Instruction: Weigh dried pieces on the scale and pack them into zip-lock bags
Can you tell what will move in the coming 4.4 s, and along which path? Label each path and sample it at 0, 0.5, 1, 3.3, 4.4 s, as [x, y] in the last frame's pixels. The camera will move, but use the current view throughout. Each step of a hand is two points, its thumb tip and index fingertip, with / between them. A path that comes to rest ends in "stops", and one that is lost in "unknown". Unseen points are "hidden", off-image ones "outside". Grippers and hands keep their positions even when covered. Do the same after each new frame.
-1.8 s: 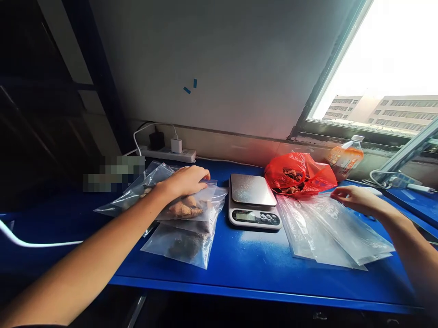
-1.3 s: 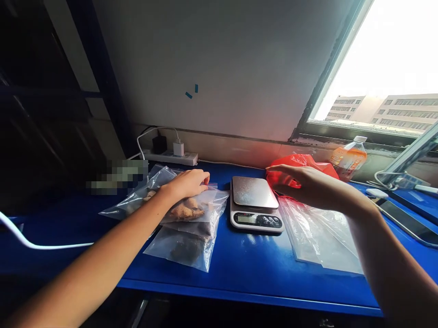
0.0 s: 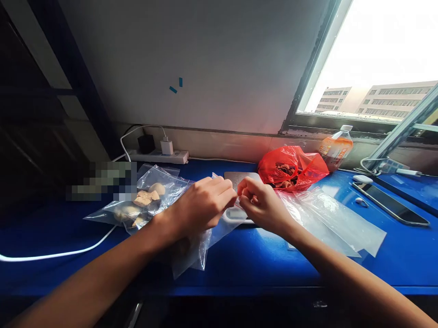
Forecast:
zip-lock bag for brown dried pieces: [197, 232] [196, 247] [251, 245] hidden [314, 146]
left hand: [229, 200]/[229, 204] [228, 205]/[229, 204] [219, 213]/[205, 213] [214, 200]/[216, 197] [216, 198]/[219, 196]
right hand: [242, 202]/[241, 199] [234, 209]/[239, 214] [251, 182]/[257, 188] unknown

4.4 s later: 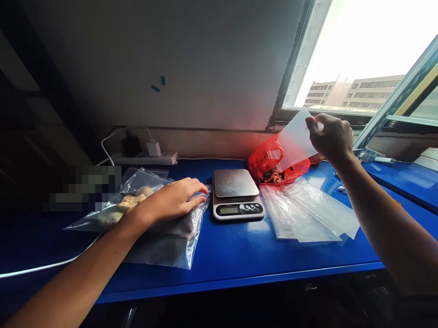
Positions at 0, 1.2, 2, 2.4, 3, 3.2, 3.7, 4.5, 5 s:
zip-lock bag for brown dried pieces: [296, 141] [229, 167] [245, 267] [244, 263] [237, 232] [218, 220] [242, 249] [246, 247] [302, 203]
left hand: [204, 199]/[208, 197] [194, 171]/[196, 170] [225, 211]/[223, 212] [228, 208]/[223, 213] [210, 194]/[208, 202] [198, 186]/[195, 192] [220, 203]/[218, 209] [218, 200]/[213, 207] [198, 187]/[195, 191]
right hand: [312, 122]/[312, 124] [241, 182]/[247, 168] [232, 215]/[225, 204] [231, 208]/[224, 198] [243, 190]/[235, 188] [254, 180]/[245, 177] [230, 201]/[231, 206] [267, 160]/[264, 162] [299, 164]/[296, 172]

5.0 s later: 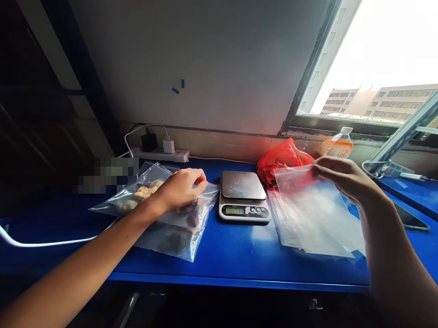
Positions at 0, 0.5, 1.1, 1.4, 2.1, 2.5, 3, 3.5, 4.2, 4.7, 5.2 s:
zip-lock bag for brown dried pieces: [311, 210] [321, 219] stops
zip-lock bag for dark and tan dried pieces: [185, 213] [185, 213] [183, 206] [185, 206] [210, 226] [194, 222] hidden [357, 170] [302, 145] [296, 143] [284, 140]
left hand: [207, 182]/[204, 186] [201, 185]/[203, 183] [195, 183]/[195, 183] [204, 178]/[208, 182] [225, 204]/[226, 209] [214, 189]/[214, 191] [198, 111]/[193, 117] [241, 175]/[246, 162] [202, 186]/[205, 181] [203, 188]/[205, 185] [211, 191]/[216, 186]
right hand: [311, 170]/[308, 178] [307, 170]/[306, 170] [234, 191]/[234, 193] [237, 183]/[237, 172] [241, 195]/[240, 189] [222, 209]/[230, 209] [274, 185]/[267, 166] [373, 184]/[374, 175] [304, 128]/[309, 139] unknown

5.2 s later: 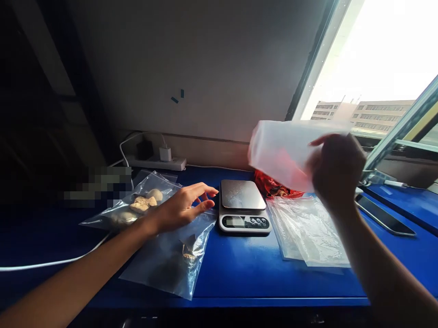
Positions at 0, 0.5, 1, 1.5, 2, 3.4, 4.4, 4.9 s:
zip-lock bag for dark and tan dried pieces: [291, 155] [271, 179] [277, 181] [270, 189] [230, 188] [246, 251] [270, 234] [304, 230]
left hand: [214, 202]/[218, 196] [220, 193]/[220, 192] [211, 188]/[215, 184] [215, 188]/[220, 188] [197, 176]/[195, 179] [214, 216]/[216, 225] [211, 203]/[210, 204] [190, 209]/[186, 209]
right hand: [321, 148]/[303, 157] [300, 171]/[287, 180] [303, 179]/[289, 188] [296, 198]/[281, 202] [271, 197]/[280, 182] [256, 196]/[257, 195] [283, 185]/[283, 193] unknown

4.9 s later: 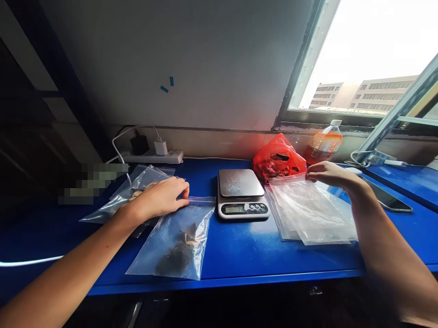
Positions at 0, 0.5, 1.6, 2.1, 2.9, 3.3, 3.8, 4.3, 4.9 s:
zip-lock bag for dark and tan dried pieces: [303, 211] [322, 209] stops
zip-lock bag for dark dried pieces: [177, 237] [175, 235] [192, 259] [191, 248] [231, 137] [376, 121] [337, 149] [321, 142] [300, 130]
left hand: [188, 200]/[184, 200] [188, 192]/[191, 195] [218, 208]/[219, 213] [208, 200]/[210, 201] [206, 148]/[206, 149] [293, 138]/[292, 130] [286, 155]/[277, 159] [267, 150]/[262, 150] [261, 156]/[257, 158]

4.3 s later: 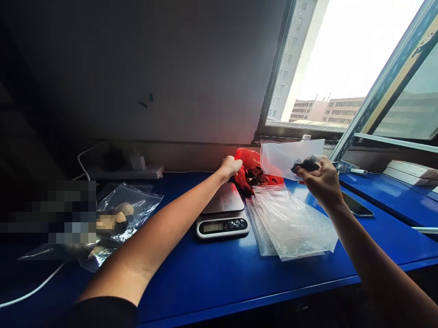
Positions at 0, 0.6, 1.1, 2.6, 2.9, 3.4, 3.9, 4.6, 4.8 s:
zip-lock bag for dark dried pieces: [291, 159] [273, 148] hidden [204, 257] [223, 293] [231, 283] [219, 245] [232, 231] [267, 198]
left hand: [248, 165]/[244, 164] [240, 172]/[237, 174] [214, 196]/[214, 197] [196, 203]/[191, 207] [214, 224]/[206, 229] [210, 220]/[210, 225] [194, 200]/[190, 206] [198, 209]/[196, 209] [154, 190]/[146, 188]
right hand: [293, 169]/[302, 164] [285, 139]/[283, 141] unknown

